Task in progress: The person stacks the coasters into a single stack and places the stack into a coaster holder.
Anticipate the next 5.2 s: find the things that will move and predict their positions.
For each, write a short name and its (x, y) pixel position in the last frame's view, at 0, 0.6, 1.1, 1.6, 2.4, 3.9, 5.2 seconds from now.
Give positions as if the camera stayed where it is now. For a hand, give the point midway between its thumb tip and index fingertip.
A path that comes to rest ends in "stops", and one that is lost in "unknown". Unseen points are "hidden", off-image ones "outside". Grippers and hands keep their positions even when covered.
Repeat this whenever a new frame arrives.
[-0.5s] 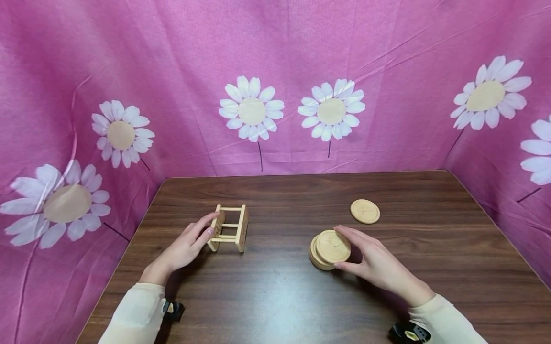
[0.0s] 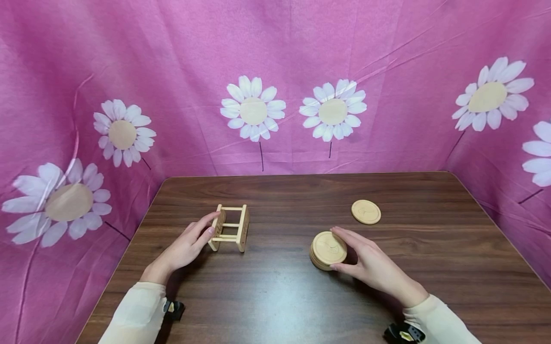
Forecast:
right hand: (339, 249) (338, 249) (350, 243) (364, 233) (374, 217) (376, 212) (374, 222)

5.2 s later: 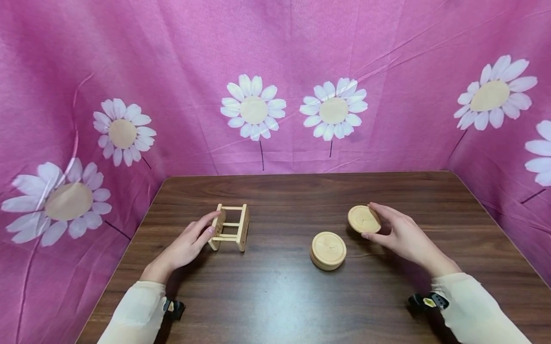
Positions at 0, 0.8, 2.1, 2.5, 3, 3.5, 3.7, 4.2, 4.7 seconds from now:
round wooden coaster: (364, 220) (356, 229) (333, 243) stops
left hand: (219, 222) (219, 222) (219, 222) (219, 222) (219, 222) (220, 212) (235, 215) (281, 233) (319, 244)
right hand: (375, 221) (366, 231) (342, 245) (340, 248) (340, 248) (354, 252) (354, 255) (352, 255) (342, 254)

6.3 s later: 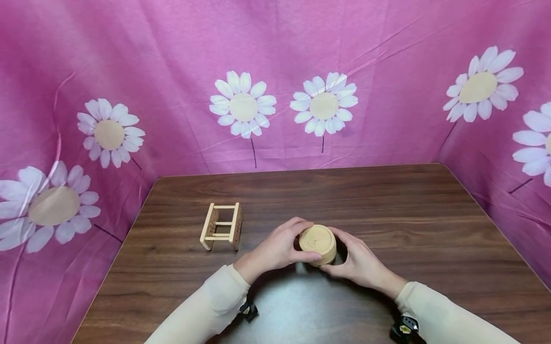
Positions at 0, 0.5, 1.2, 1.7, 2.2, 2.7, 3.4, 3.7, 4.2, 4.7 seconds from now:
stack of wooden coasters: (318, 245) (316, 242) (314, 236) (311, 234) (303, 235) (285, 233) (243, 221) (229, 220) (216, 216) (215, 218)
left hand: (324, 243) (318, 238) (312, 232) (306, 229) (298, 232) (279, 233) (238, 223) (225, 222) (211, 217) (209, 218)
right hand: (329, 250) (330, 248) (330, 240) (328, 235) (319, 233) (299, 231) (257, 218) (242, 217) (229, 212) (226, 214)

